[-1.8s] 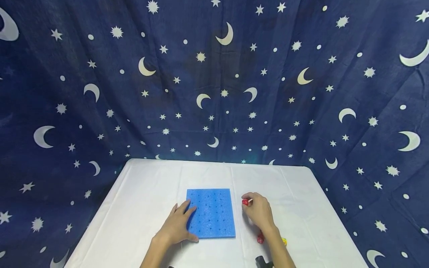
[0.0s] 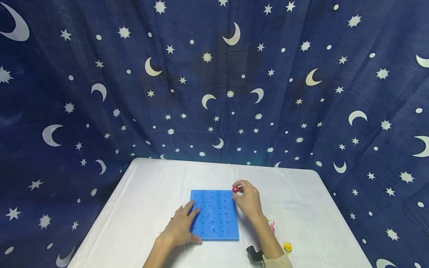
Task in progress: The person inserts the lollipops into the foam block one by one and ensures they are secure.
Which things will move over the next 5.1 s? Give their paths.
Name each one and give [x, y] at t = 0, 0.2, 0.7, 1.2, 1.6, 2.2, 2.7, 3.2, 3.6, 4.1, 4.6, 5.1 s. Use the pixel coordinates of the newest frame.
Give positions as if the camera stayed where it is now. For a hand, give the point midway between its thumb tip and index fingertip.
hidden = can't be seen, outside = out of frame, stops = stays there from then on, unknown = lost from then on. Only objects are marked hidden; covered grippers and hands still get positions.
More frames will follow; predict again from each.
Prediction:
red lollipop: [235, 190] [234, 189] [231, 187] [230, 186] [229, 186] [227, 189] stops
right hand: [235, 191] [234, 190] [232, 189] [230, 188] [229, 188] [227, 191] [226, 190] [229, 191] [235, 194] [246, 201] [258, 210] [262, 221]

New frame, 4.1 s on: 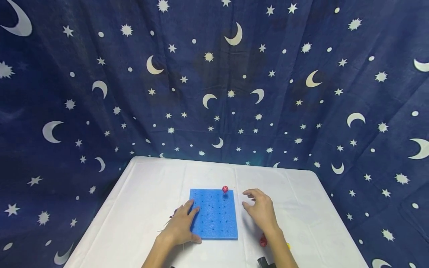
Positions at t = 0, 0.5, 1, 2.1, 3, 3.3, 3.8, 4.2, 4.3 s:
red lollipop: hidden [259, 223] [259, 223] [259, 220] [260, 206] [256, 202] [247, 198] [244, 197] [243, 197]
right hand: [245, 200] [256, 209] [261, 220] [260, 224] [260, 207] [256, 203] [248, 200] [244, 198] [244, 198]

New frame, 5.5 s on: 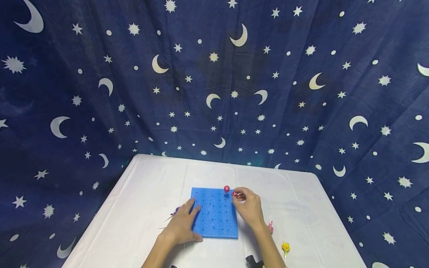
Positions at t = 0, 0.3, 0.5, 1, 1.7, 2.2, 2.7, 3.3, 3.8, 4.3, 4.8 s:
red lollipop: [235, 194] [234, 194] [234, 194] [231, 193] [228, 193] [227, 194] stops

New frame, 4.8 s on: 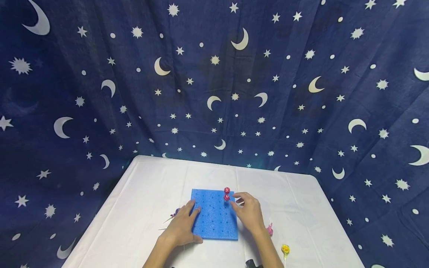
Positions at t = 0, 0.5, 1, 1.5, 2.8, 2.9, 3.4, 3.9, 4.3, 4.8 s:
yellow lollipop with red top: [286, 249] [286, 249] [286, 249] [286, 249] [286, 249] [286, 249] [285, 248] [284, 239] [278, 227] [268, 221]
right hand: [233, 200] [242, 206] [256, 214] [269, 222] [287, 244] [286, 244] [287, 245] [285, 236] [280, 223] [268, 219]

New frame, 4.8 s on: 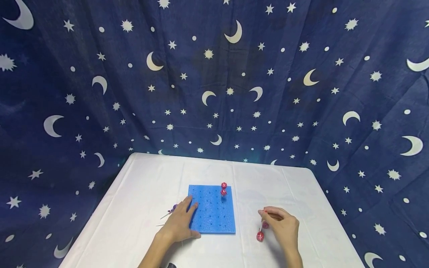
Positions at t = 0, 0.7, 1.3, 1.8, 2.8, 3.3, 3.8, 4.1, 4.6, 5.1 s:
yellow lollipop with red top: [264, 214] [257, 204] [249, 201] [245, 199] [237, 196] [232, 194] [230, 193] [228, 192] [226, 190] [224, 189]
right hand: [265, 212] [257, 204] [250, 201] [246, 200] [237, 197] [233, 196] [231, 194] [229, 194] [226, 191] [224, 189]

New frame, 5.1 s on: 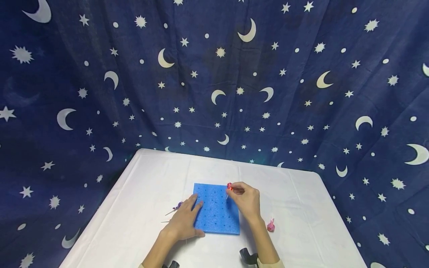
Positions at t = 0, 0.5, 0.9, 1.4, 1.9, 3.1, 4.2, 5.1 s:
yellow lollipop with red top: [230, 189] [228, 187] [225, 185] [224, 183] [223, 182] [223, 184] stops
right hand: [230, 189] [228, 187] [226, 185] [224, 184] [224, 183] [222, 184] [238, 189] [258, 209]

